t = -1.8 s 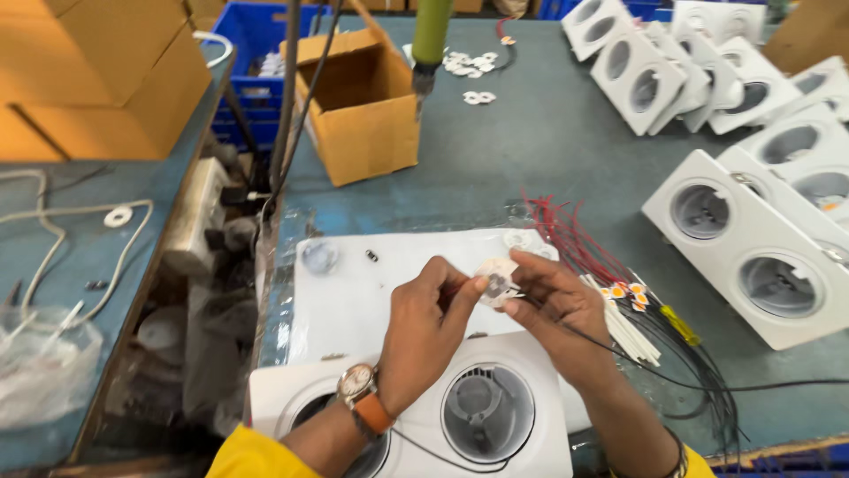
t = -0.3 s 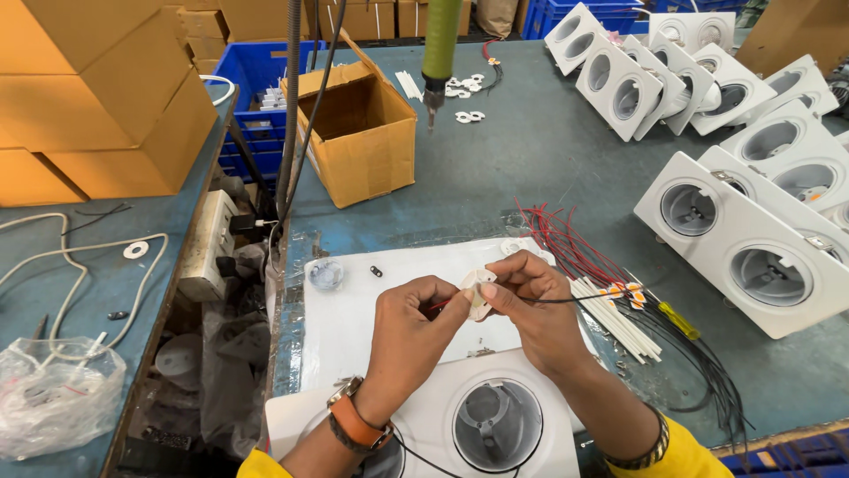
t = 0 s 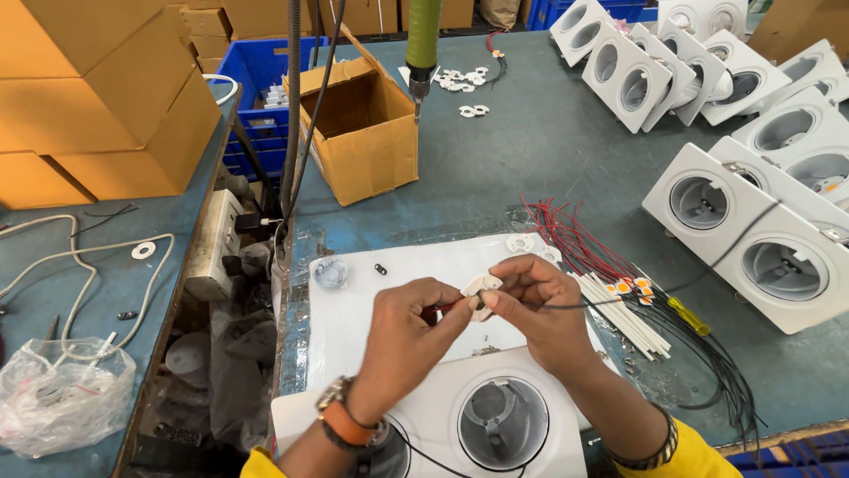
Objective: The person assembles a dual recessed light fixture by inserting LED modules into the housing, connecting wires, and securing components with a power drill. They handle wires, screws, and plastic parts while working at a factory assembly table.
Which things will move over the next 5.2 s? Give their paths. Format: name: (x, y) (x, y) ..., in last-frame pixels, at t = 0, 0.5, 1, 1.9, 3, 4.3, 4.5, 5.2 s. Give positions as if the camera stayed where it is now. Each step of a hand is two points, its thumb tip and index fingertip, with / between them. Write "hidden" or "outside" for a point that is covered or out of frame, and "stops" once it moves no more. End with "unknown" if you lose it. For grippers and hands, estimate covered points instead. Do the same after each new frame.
white LED module with wires: (480, 297) (464, 350) (460, 343) (464, 303) (444, 279) (267, 272) stops
left hand: (470, 300)/(464, 304) (438, 353)/(424, 355) (435, 347)/(418, 362) (452, 305)/(444, 319) (426, 271)/(426, 277) (256, 277)/(268, 279) (260, 275)/(271, 278) (265, 276)/(275, 281)
right hand: (490, 299)/(492, 279) (476, 364)/(492, 365) (471, 356)/(483, 356) (472, 304)/(470, 288) (453, 280)/(447, 262) (308, 260)/(313, 259) (307, 265)/(314, 263) (307, 267)/(309, 262)

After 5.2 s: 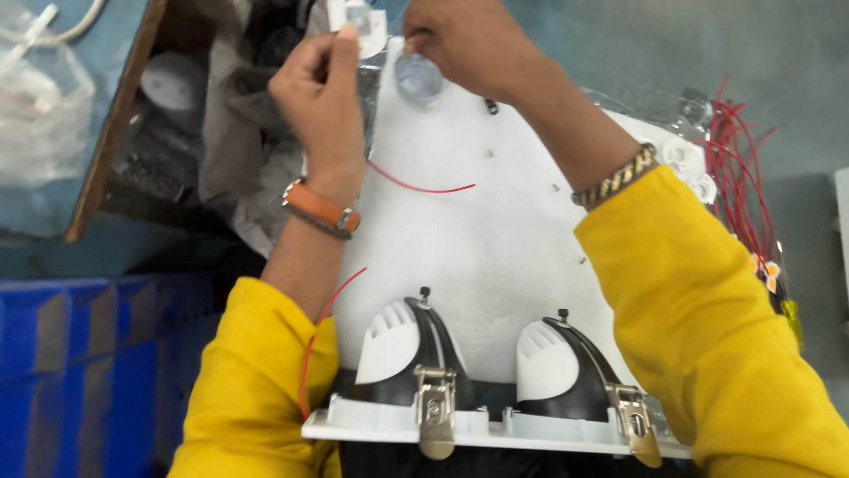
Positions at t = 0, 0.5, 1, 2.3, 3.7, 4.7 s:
white LED module with wires: (358, 23) (377, 28) (373, 20) (407, 45) (388, 41) (391, 35)
thin paste applicator stick: hidden hidden hidden (424, 37) (458, 57) (428, 39)
left hand: (349, 32)/(358, 49) (368, 35)/(376, 54) (364, 26)/(373, 47) (391, 56)/(406, 64) (376, 55)/(388, 60) (379, 48)/(389, 52)
right hand: (410, 47)/(414, 39) (424, 52)/(429, 42) (466, 7)/(472, 14) (445, 54)/(439, 35) (476, 53)/(478, 51) (462, 47)/(447, 42)

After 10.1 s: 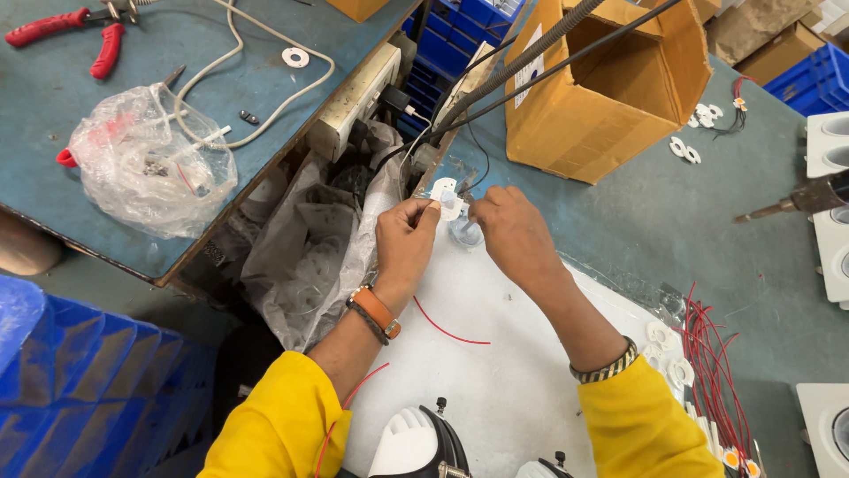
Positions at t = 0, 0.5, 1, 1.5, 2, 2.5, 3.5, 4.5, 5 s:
white LED module with wires: (447, 199) (449, 200) (449, 204) (454, 209) (452, 212) (449, 196) (297, 379) (640, 460) (623, 460)
white dual recessed light housing: (483, 471) (483, 471) (483, 471) (483, 471) (483, 471) (483, 471) outside (533, 436) (533, 436)
left hand: (438, 204)/(441, 209) (437, 204)/(441, 210) (440, 209)/(443, 214) (443, 216)/(450, 219) (441, 218)/(446, 223) (438, 204)/(442, 210) (335, 356)/(330, 335) (619, 457)/(608, 447) (612, 464)/(606, 453)
right hand: (485, 217)/(476, 215) (483, 216)/(474, 214) (503, 208)/(497, 203) (487, 218)/(486, 204) (482, 229)/(478, 218) (497, 225)/(498, 224) outside outside outside/(629, 449)

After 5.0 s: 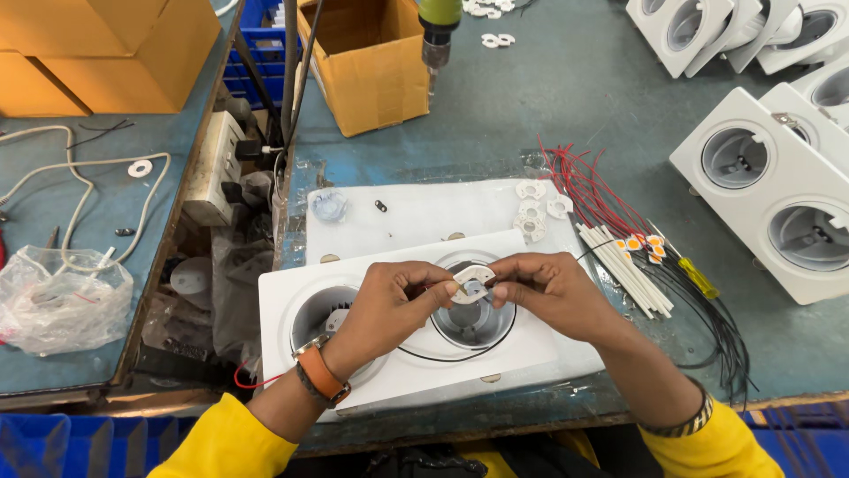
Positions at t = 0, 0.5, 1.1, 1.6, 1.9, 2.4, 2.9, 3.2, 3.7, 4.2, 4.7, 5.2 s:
white LED module with wires: (471, 284) (472, 301) (463, 295) (464, 299) (463, 298) (462, 296) (461, 287) (460, 289) (462, 286) stops
left hand: (450, 290)/(453, 287) (478, 357)/(439, 327) (506, 405)/(439, 345) (507, 392)/(465, 309) (510, 386)/(467, 307) (506, 381)/(469, 308) (505, 370)/(462, 304) (502, 371)/(461, 306) (505, 362)/(467, 300) (508, 361)/(471, 296) stops
right hand: (497, 292)/(482, 275) (507, 303)/(482, 298) (496, 308)/(496, 300) (496, 310)/(496, 302) (496, 310)/(496, 303) (518, 270)/(481, 277) (529, 277)/(492, 272) (519, 281)/(489, 277) (593, 258)/(589, 247) (586, 278)/(590, 273) (586, 270)/(589, 261) (584, 285)/(587, 279)

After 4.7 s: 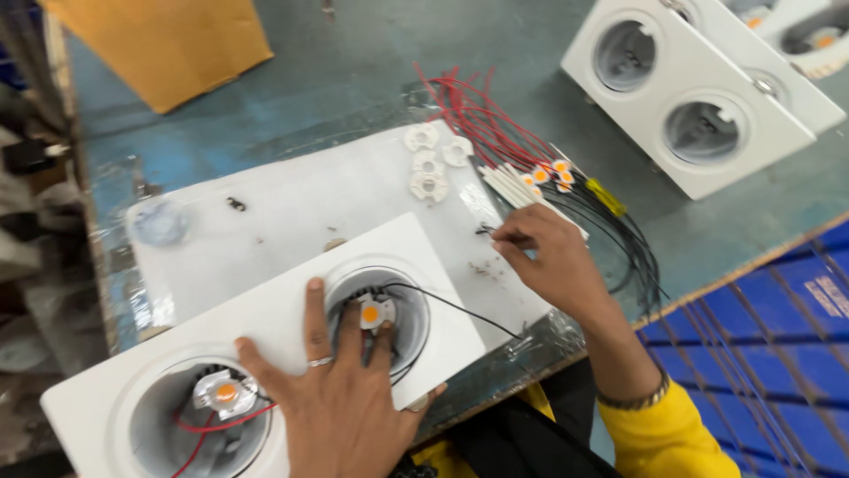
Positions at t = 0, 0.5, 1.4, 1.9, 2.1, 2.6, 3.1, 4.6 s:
green electric screwdriver: hidden hidden hidden hidden hidden hidden outside (520, 203)
small metal screw: hidden (492, 258) (385, 297) (384, 299) (383, 301) hidden hidden hidden
left hand: (435, 385)/(384, 314) (429, 382)/(379, 312) (431, 392)/(374, 322) (435, 390)/(375, 330) (434, 390)/(373, 335) (434, 394)/(375, 358) (437, 393)/(373, 354) (431, 389)/(373, 348)
right hand: (497, 246)/(498, 234) (498, 260)/(499, 253) (402, 309)/(403, 299) (397, 305)/(400, 296) (395, 305)/(399, 297) (393, 116)/(391, 104) outside (593, 263)/(451, 153)

